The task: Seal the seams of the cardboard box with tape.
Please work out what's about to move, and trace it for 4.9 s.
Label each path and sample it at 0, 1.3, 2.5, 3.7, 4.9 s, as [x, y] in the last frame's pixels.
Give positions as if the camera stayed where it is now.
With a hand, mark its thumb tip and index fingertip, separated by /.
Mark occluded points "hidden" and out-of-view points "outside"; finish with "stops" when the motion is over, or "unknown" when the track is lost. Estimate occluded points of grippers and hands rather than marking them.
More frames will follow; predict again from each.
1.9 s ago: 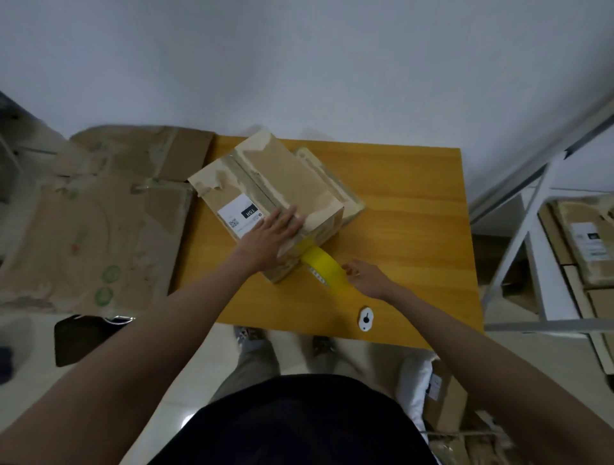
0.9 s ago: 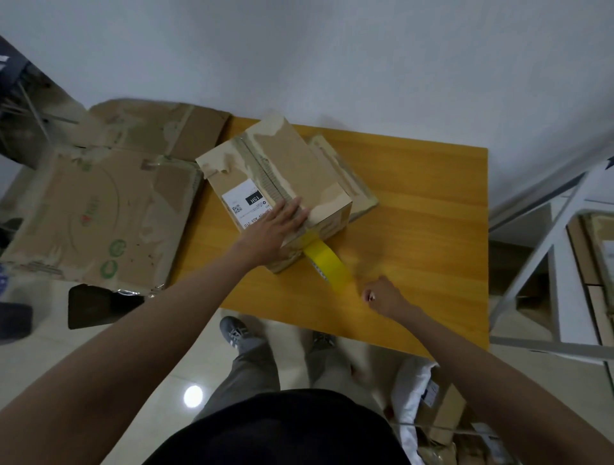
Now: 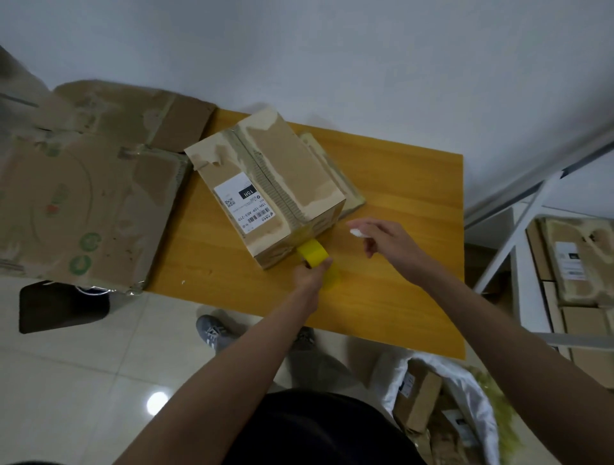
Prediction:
yellow tape roll: [318, 262] [327, 270] [338, 268] [365, 241] [373, 232]
small white oval cutter: [359, 232] [323, 233] [364, 276] stops
left hand: [332, 257]/[324, 261] [335, 258]/[329, 264] [349, 266]/[343, 270] [363, 238]/[363, 208] [378, 212]/[374, 201]
right hand: [360, 227]/[347, 226] [338, 233]/[323, 237] [336, 252]/[341, 244] [366, 229]/[380, 216] [372, 230]/[389, 205]

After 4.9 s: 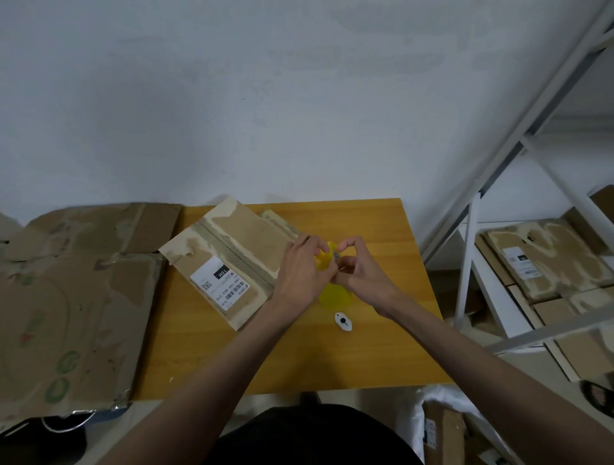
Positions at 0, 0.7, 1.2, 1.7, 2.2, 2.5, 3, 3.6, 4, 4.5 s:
yellow tape roll: [333, 278] [334, 274] [330, 276] [330, 281] [330, 289] [329, 292] [337, 291] [343, 294] [343, 297] [368, 303]
left hand: [333, 260]/[327, 253] [331, 256]/[325, 249] [327, 261]/[321, 258] [329, 263]/[322, 253] [319, 259]/[318, 262] [311, 266]/[313, 267] [319, 277]/[314, 272] [312, 274]/[311, 273] [324, 274]/[322, 272] [333, 292]/[325, 271]
right hand: [332, 277]/[339, 253] [328, 266]/[345, 252] [323, 269]/[343, 257] [321, 268]/[343, 260] [328, 281]/[344, 266] [327, 285]/[344, 268] [333, 276]/[338, 264] [334, 287]/[326, 275] [341, 299]/[342, 288] [364, 307]/[368, 292]

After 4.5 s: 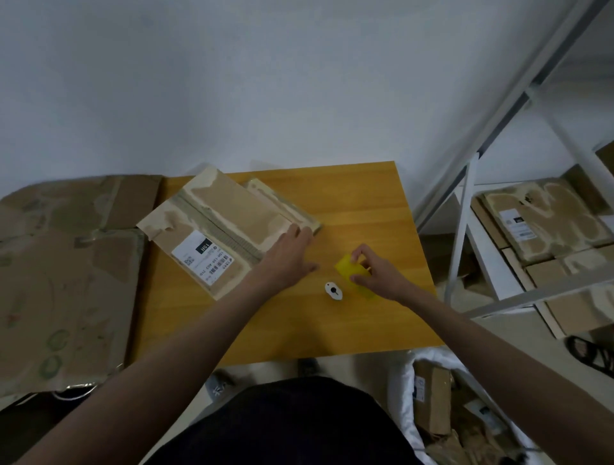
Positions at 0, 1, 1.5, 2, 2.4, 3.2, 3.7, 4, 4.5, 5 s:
cardboard box with shipping label: [217, 233] [217, 229] [211, 228] [206, 227] [216, 234] [224, 235] [228, 233] stops
yellow tape roll: [357, 273] [366, 290] stops
left hand: [319, 264]/[310, 242] [246, 248]/[236, 231] [209, 234]/[215, 214] [191, 219]/[192, 195] [193, 234]/[185, 209] [190, 214]/[187, 211] [190, 210]/[181, 220] [190, 207]/[183, 218] [200, 212]/[184, 215] [255, 248]/[260, 223]
right hand: [352, 277]/[356, 262] [293, 245]/[281, 240] [256, 265]/[247, 245] [236, 262]/[239, 241] [251, 261]/[260, 239] [266, 247]/[267, 251] [282, 254]/[274, 256] [282, 250]/[283, 266] [275, 246]/[283, 256] [282, 244]/[288, 255]

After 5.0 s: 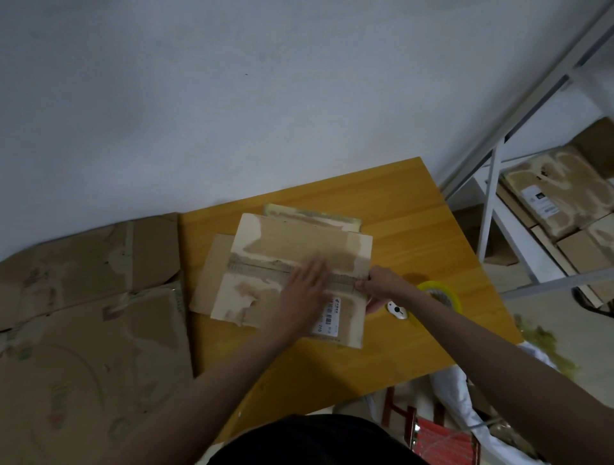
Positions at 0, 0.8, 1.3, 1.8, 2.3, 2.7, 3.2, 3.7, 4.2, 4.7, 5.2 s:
cardboard box with shipping label: [296, 276] [305, 272] [303, 272] [307, 267] stops
yellow tape roll: [435, 303] [435, 303] [433, 305] [427, 261] [417, 232] [411, 224] [422, 223] [432, 241] [437, 261] [433, 278] [411, 265]
left hand: [330, 293]/[326, 263] [311, 303]/[277, 255] [342, 328]/[320, 263] [398, 256]/[393, 226] [410, 220]/[414, 211] [392, 206]/[394, 210] [399, 226]/[391, 218] [420, 218]/[408, 214] [405, 207]/[405, 212] [377, 196]/[378, 201] [373, 208]/[369, 204]
right hand: [355, 282]/[359, 290] [406, 268]/[407, 278] [429, 334]/[436, 321] [434, 275]/[449, 279] [427, 252]/[437, 252] [423, 249]/[437, 247] [422, 254]/[451, 251] [427, 255]/[445, 260] [438, 247]/[457, 259] [432, 251]/[423, 268] [409, 237]/[399, 253]

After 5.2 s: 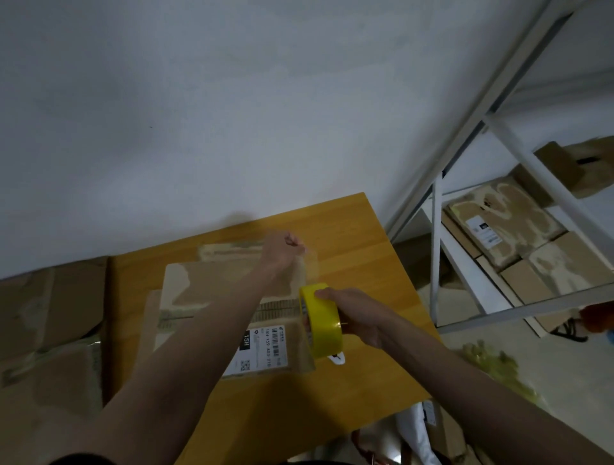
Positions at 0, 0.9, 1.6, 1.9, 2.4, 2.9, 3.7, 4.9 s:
cardboard box with shipping label: [233, 314] [234, 316] [222, 372] [220, 376] [220, 378] [218, 383] [213, 359] [221, 356]
yellow tape roll: [321, 319] [322, 312] [308, 327] [300, 332] [300, 340] [325, 381] [298, 307] [329, 311]
left hand: [301, 251]/[295, 249] [297, 257]/[303, 244] [248, 309]/[227, 290] [247, 311]/[230, 275] [258, 311]/[263, 278] [268, 327]/[267, 286] [267, 311]/[256, 266] [309, 352]/[278, 281]
right hand: [316, 290]/[309, 307] [316, 285]/[311, 299] [296, 319]/[299, 304] [292, 330]/[298, 304] [292, 334]/[296, 310] [301, 352]/[311, 348] [297, 303]/[309, 272] [333, 314]/[344, 280]

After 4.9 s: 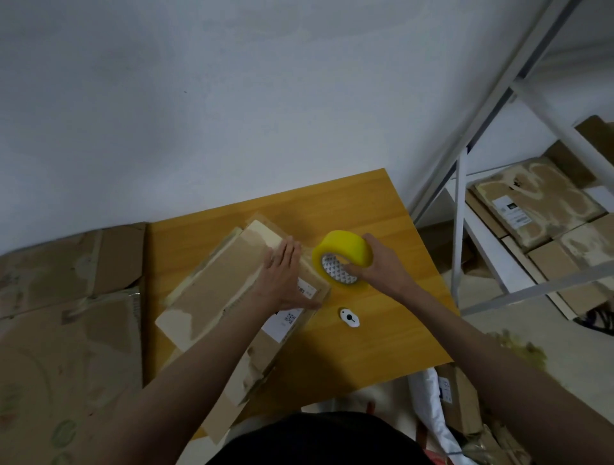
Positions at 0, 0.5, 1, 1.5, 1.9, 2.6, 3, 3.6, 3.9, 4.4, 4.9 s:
cardboard box with shipping label: [243, 304] [233, 300] [229, 293] [223, 289] stops
yellow tape roll: [342, 257] [371, 285] [360, 289] [340, 280] [332, 278] [332, 278] [332, 278] [330, 279] [334, 280] stops
small white oval cutter: [349, 317] [349, 317] [349, 317] [349, 317] [349, 317] [348, 316] [371, 290] [334, 249] [329, 257] [322, 265] [326, 260]
left hand: [324, 304]/[296, 241] [312, 290]/[285, 237] [309, 283]/[297, 243] [299, 275]/[288, 237] [299, 275]/[289, 236] [300, 276]/[289, 237] [298, 277]/[288, 235] [339, 276]/[328, 295] [342, 282]/[343, 294] stops
right hand: [346, 265]/[358, 236] [362, 291]/[371, 263] [352, 298]/[363, 277] [341, 296]/[346, 276] [334, 297]/[339, 277] [345, 324]/[357, 315] [369, 292]/[366, 284] [339, 248]/[328, 246] [332, 257]/[325, 260] [324, 262]/[321, 265] [326, 259]/[324, 261]

